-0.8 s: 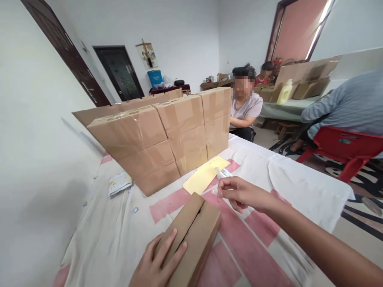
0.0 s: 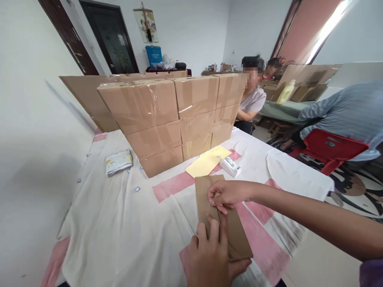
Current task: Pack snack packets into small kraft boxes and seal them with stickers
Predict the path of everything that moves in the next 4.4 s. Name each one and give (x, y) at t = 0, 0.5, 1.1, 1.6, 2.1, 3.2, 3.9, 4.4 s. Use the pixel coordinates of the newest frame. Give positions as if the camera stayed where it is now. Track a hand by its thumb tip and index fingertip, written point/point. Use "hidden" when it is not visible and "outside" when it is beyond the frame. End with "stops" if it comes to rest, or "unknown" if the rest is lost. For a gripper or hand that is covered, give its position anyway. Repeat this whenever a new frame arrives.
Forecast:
small kraft box: (221, 219) (223, 218) (223, 219) (222, 217) (228, 220) (225, 204) (241, 208) (241, 208)
small white and blue sticker: hidden hidden hidden hidden hidden hidden (227, 155) (231, 172)
left hand: (249, 259)/(223, 215) (249, 259)/(224, 216) (248, 260)/(224, 215) (247, 259)/(224, 215) (248, 258)/(228, 217) (208, 233)/(212, 220) (219, 238)/(220, 215) (230, 170)/(229, 176)
right hand: (216, 207)/(215, 206) (218, 208)/(219, 208) (217, 207)/(226, 210) (232, 203)/(242, 195) (207, 207)/(207, 174) (224, 159)/(217, 157) (227, 154)/(226, 160) (234, 171)/(225, 160)

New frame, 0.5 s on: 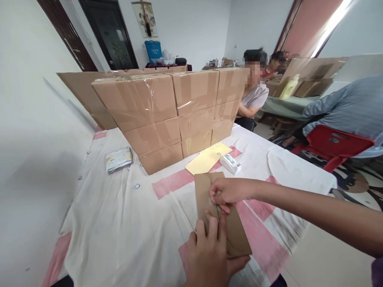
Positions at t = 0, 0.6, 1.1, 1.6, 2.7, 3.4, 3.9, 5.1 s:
small kraft box: (221, 215) (221, 216) (221, 214) (220, 217) (211, 208) (210, 223) stops
small white and blue sticker: hidden hidden hidden hidden hidden (227, 152) (230, 170) (230, 168)
left hand: (248, 256)/(223, 213) (247, 258)/(223, 213) (246, 256)/(223, 212) (247, 255)/(227, 215) (207, 231)/(212, 217) (218, 236)/(219, 213) (230, 167)/(228, 174) (228, 170)/(228, 175)
right hand: (218, 206)/(218, 205) (217, 204)/(225, 207) (231, 200)/(242, 193) (206, 205)/(206, 171) (224, 156)/(217, 154) (227, 151)/(226, 157) (233, 168)/(224, 157) (234, 168)/(234, 174)

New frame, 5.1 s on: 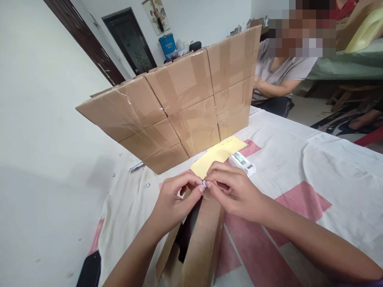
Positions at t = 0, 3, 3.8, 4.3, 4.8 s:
small kraft box: (193, 243) (193, 243) (196, 235) stops
small white and blue sticker: (204, 183) (268, 115) (192, 180) (193, 179) (193, 177)
left hand: (203, 186)/(202, 192) (231, 136)/(220, 141) (181, 223)/(185, 230) (198, 227)/(200, 242) (170, 223)/(173, 222)
right hand: (208, 184)/(205, 193) (272, 113)/(270, 126) (198, 179)/(198, 185) (200, 180)/(199, 183) (198, 177)/(198, 181)

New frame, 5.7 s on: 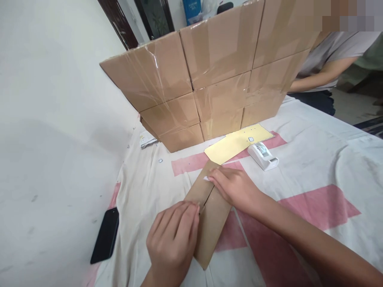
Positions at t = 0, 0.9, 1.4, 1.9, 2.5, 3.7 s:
small kraft box: (207, 211) (209, 209) (208, 208) (209, 208) (203, 198) (214, 257)
small white and blue sticker: (207, 179) (209, 187) (210, 187) (211, 188) (212, 188) (251, 216)
left hand: (193, 210)/(197, 209) (195, 209)/(201, 206) (198, 209)/(201, 206) (191, 198)/(197, 198) (222, 223)/(217, 213) unknown
right hand: (213, 177)/(213, 181) (215, 186)/(212, 191) unknown

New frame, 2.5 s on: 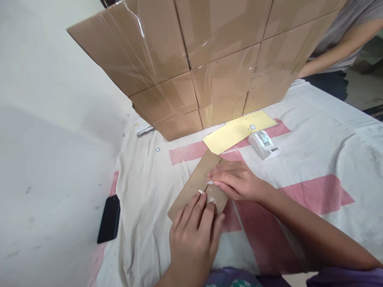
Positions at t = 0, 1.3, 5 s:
small kraft box: (200, 191) (201, 217) (325, 81)
small white and blue sticker: (210, 183) (227, 183) (329, 96)
right hand: (215, 182)/(211, 184) (250, 203)/(234, 199) (264, 120)/(279, 99)

